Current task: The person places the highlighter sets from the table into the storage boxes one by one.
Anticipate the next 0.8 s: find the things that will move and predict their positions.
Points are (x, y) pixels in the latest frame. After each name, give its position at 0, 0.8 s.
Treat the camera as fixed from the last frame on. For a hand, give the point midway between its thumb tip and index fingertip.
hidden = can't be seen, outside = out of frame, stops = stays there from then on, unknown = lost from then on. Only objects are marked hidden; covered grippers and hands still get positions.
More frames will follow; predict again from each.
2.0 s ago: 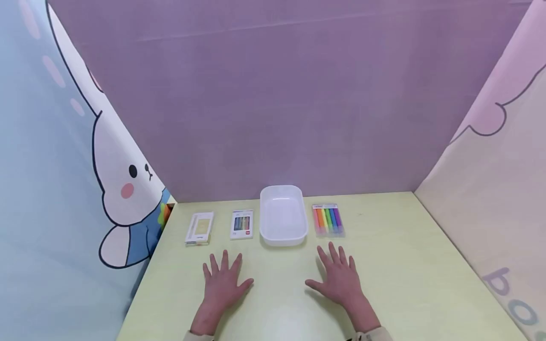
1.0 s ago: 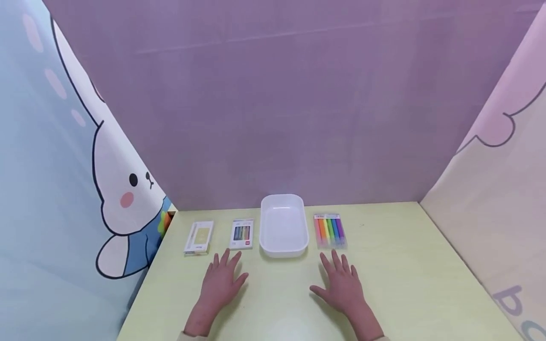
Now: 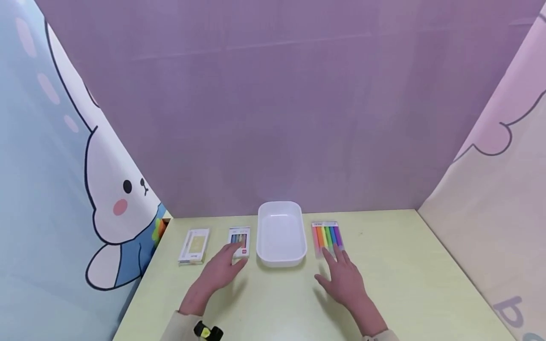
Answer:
left hand: (243, 251) (248, 228)

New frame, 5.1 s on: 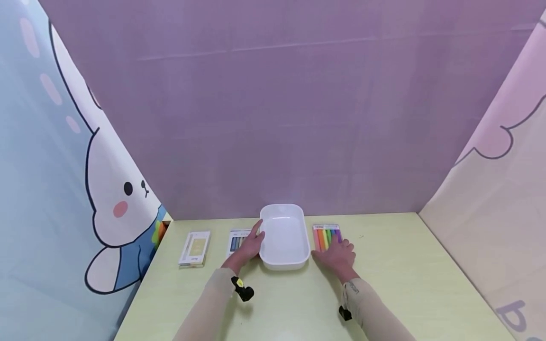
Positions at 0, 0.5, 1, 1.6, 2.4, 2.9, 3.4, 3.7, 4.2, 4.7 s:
clear pack of rainbow highlighters: (328, 241) (329, 241) (328, 240) (327, 230) (307, 220) (296, 217) (288, 217) (285, 218) (284, 219) (284, 231)
right hand: (323, 245) (325, 243) (327, 241) (325, 227) (306, 220) (295, 218) (286, 218) (284, 218) (283, 219) (282, 224)

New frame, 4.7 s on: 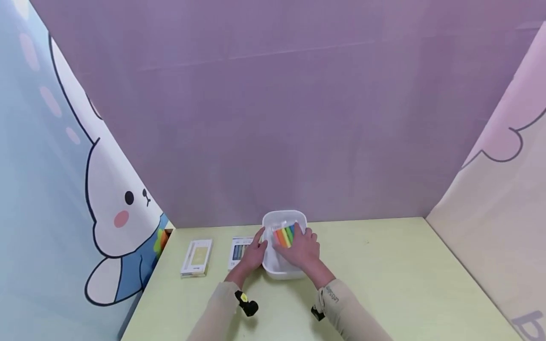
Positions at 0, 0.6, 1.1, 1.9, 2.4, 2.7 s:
right hand: (285, 231) (301, 235) (306, 235) (306, 241) stops

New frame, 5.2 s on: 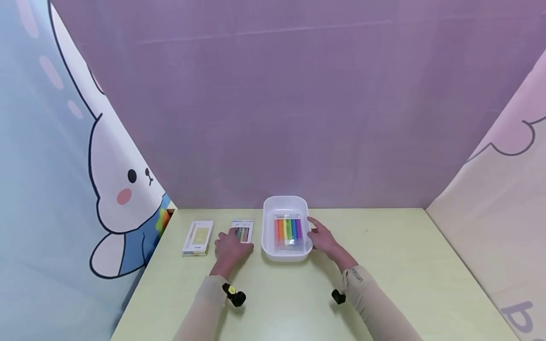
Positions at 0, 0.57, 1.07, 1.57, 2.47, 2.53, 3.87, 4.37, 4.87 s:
small white box of colored pens: (241, 234) (243, 236) (245, 237) (244, 231) (266, 219) (267, 220) (287, 228) stops
left hand: (242, 238) (242, 238) (245, 239) (243, 233) (265, 222) (266, 222) (283, 219) (276, 223) (264, 223)

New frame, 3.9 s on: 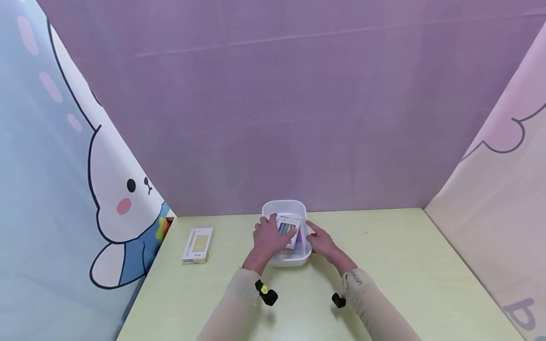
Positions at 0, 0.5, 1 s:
left hand: (282, 223) (276, 227) (264, 227)

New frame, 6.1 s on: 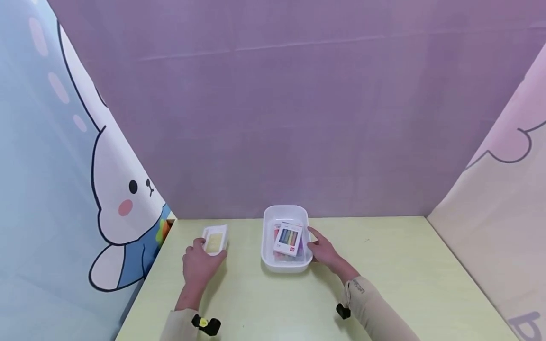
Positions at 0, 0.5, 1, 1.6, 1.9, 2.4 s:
white box with yellow panel: (213, 242) (233, 240) (250, 236) (268, 231) (275, 229) (283, 228)
left hand: (211, 247) (231, 244) (248, 240) (266, 234) (273, 233) (282, 231)

